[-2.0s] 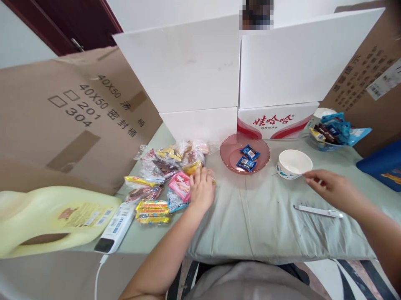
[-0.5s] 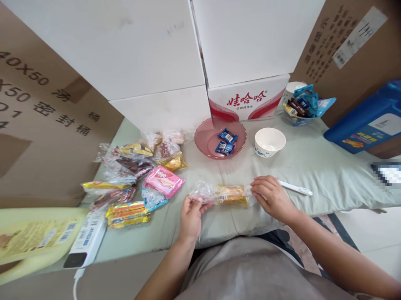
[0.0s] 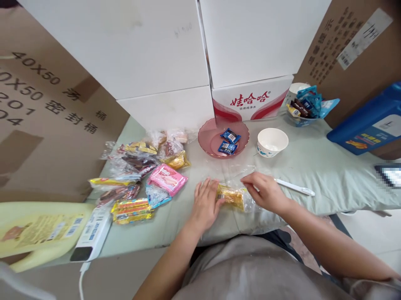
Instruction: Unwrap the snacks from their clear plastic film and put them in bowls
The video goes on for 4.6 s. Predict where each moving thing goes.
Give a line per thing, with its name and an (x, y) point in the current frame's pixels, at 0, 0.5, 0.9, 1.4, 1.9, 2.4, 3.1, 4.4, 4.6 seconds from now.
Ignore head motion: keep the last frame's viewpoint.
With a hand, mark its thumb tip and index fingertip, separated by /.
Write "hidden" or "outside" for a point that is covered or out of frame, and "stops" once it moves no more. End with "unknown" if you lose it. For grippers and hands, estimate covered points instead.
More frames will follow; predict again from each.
orange-yellow snack packet: (231, 197) (229, 197) (231, 197) (212, 139) stops
clear plastic film: (233, 190) (226, 200) (232, 204) (238, 188) (237, 195) (235, 189) (244, 188) (234, 189) (234, 188)
left hand: (222, 199)/(222, 183) (217, 221)/(224, 224) (221, 198)/(233, 185) (239, 195)/(240, 175) (208, 212)/(205, 212) (210, 183)/(208, 173) (229, 200)/(230, 181) (206, 176)/(206, 173) (229, 195)/(230, 183)
right hand: (247, 181)/(239, 179) (249, 203)/(244, 189) (243, 188)/(235, 182) (240, 191)/(236, 182) (272, 177)/(255, 183) (263, 178)/(262, 177) (262, 173)/(262, 168) (243, 215)/(236, 192) (240, 196)/(236, 179)

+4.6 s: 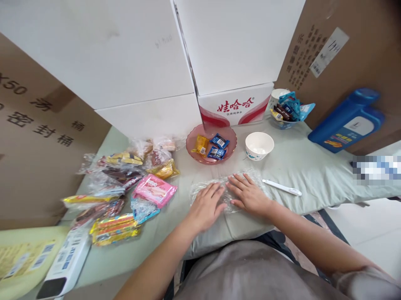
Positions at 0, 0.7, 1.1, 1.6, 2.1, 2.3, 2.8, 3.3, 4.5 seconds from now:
clear plastic film: (226, 193) (223, 196) (221, 194) (226, 195) (242, 214) (235, 205) (226, 194) (230, 195) (222, 191)
left hand: (221, 201)/(222, 189) (190, 218)/(192, 219) (190, 193)/(187, 193) (218, 212)/(216, 191) (243, 236)/(248, 228) (239, 241)/(244, 224) (230, 223)/(234, 213) (222, 195)/(224, 194) (221, 195)/(223, 191)
right hand: (232, 201)/(228, 184) (263, 204)/(258, 204) (251, 181)/(250, 179) (241, 218)/(236, 189) (267, 237)/(259, 241) (252, 218)/(244, 217) (223, 184)/(218, 177) (231, 174)/(230, 170) (221, 189)/(222, 189)

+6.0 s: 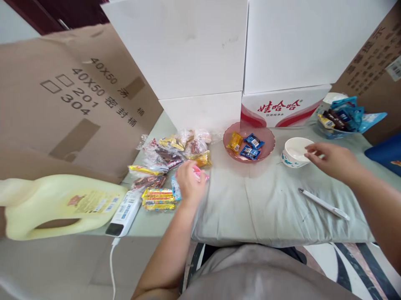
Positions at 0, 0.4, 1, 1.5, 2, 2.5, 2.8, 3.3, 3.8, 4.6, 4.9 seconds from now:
pink snack packet: (196, 174) (224, 183) (244, 194) (246, 196) (246, 197) (249, 196) (245, 192) (244, 188) (240, 133) (249, 143) (249, 143)
clear plastic film: (196, 174) (224, 183) (240, 193) (245, 196) (242, 214) (251, 217) (247, 216) (244, 211) (236, 204) (238, 202) (255, 207)
white utility knife: (324, 204) (311, 195) (258, 198) (305, 196) (320, 200) stops
left hand: (204, 172)/(201, 165) (228, 185)/(224, 179) (238, 200)/(238, 194) (236, 198)/(237, 194) (237, 235)/(238, 238) (246, 209)/(252, 190) (246, 204)/(241, 180) (238, 195)/(245, 184) (239, 134)/(236, 125) (225, 181)/(222, 172) (228, 237)/(231, 217)
right hand: (306, 155)/(305, 151) (309, 195)/(308, 190) (253, 203)/(249, 196) (301, 195)/(299, 190) (272, 220)/(275, 224) (273, 196)/(270, 179) (274, 197)/(270, 190) (258, 185)/(253, 175) (254, 188)/(251, 178) (253, 187)/(258, 172) (284, 181)/(281, 174)

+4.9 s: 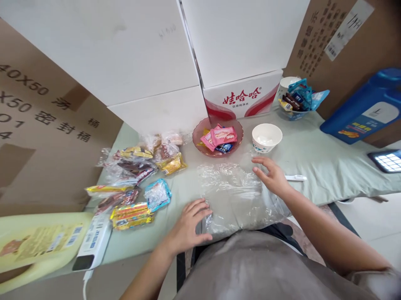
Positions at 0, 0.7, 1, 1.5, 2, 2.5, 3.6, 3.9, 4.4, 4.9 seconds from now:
clear plastic film: (235, 197) (229, 202) (222, 190) (220, 189) (221, 187) (220, 190) (224, 190) stops
left hand: (210, 234)/(211, 213) (194, 220)/(197, 221) (190, 195)/(185, 190) (187, 193)/(184, 188) (213, 188)/(214, 185) (231, 197)/(230, 180) (192, 202)/(195, 200) (195, 189)/(195, 184) (229, 203)/(224, 182) (253, 220)/(250, 201)
right hand: (254, 167)/(252, 161) (274, 217)/(267, 216) (256, 184)/(255, 176) (251, 171)/(250, 171) (246, 172)/(248, 173) (235, 185)/(232, 173) (261, 189)/(257, 189) (254, 178)/(254, 177) (233, 208)/(228, 184) (258, 191)/(252, 183)

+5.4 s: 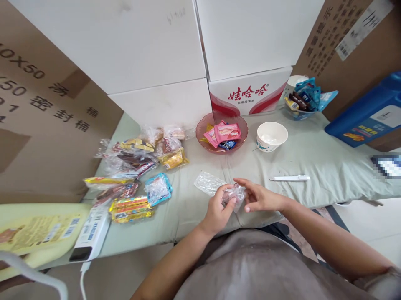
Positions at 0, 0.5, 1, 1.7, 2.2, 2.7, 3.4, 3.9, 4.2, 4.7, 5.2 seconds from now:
clear plastic film: (222, 190) (216, 187) (219, 189) (229, 196) (225, 187) (229, 186) (268, 135) hidden hidden hidden hidden
yellow and white snack packet: (174, 158) (174, 158) (174, 158) (174, 158) (174, 158) (174, 158) (174, 158) (174, 158) (174, 159) (224, 181) (222, 183)
clear plastic film: (174, 158) (174, 158) (174, 158) (174, 158) (174, 158) (174, 158) (174, 158) (174, 158) (174, 159) (224, 181) (223, 183)
white utility knife: (289, 178) (289, 178) (289, 178) (289, 178) (289, 178) (289, 178) (289, 178) (289, 178) (289, 178) (279, 183) (235, 181)
left hand: (233, 198)/(231, 188) (205, 178)/(205, 175) (218, 185)/(217, 178) (227, 197)/(232, 190) (215, 191)/(222, 177) (226, 193)/(226, 189) (218, 187)/(219, 186) (217, 188)/(219, 186) (176, 163)/(172, 155) (222, 194)/(226, 191) (221, 196)/(227, 197)
right hand: (243, 209)/(233, 180) (227, 193)/(224, 185) (226, 193)/(223, 184) (233, 214)/(233, 215) (229, 180)/(230, 181) (238, 170)/(238, 170) (265, 138)/(261, 139) unknown

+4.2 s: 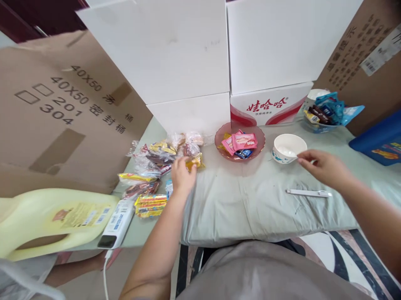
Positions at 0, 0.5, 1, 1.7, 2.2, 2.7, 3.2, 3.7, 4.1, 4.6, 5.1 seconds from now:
yellow and white snack packet: (194, 163) (239, 188) (238, 190) (243, 190) (264, 201) (264, 204) (256, 209) (242, 142) (240, 152) stops
clear plastic film: (194, 163) (239, 188) (239, 190) (244, 196) (257, 206) (256, 197) (260, 200) (251, 197) (250, 196) (247, 205) (249, 209)
white utility knife: (309, 193) (297, 196) (253, 189) (305, 189) stops
left hand: (196, 166)/(192, 159) (237, 201)/(241, 198) (237, 203)/(243, 204) (240, 202)/(245, 201) (216, 217)/(216, 214) (237, 199)/(247, 192) (253, 204)/(252, 196) (233, 148)/(239, 144) (235, 154)/(238, 151) (240, 233)/(239, 235) (220, 228)/(224, 232)
right hand: (298, 160)/(298, 158) (296, 195)/(295, 193) (250, 192)/(251, 188) (255, 210)/(251, 188) (280, 205)/(280, 198) (270, 189)/(265, 186) (262, 218)/(254, 200) (261, 214)/(260, 192) (262, 215)/(259, 195) (262, 236)/(256, 207) (288, 225)/(285, 225)

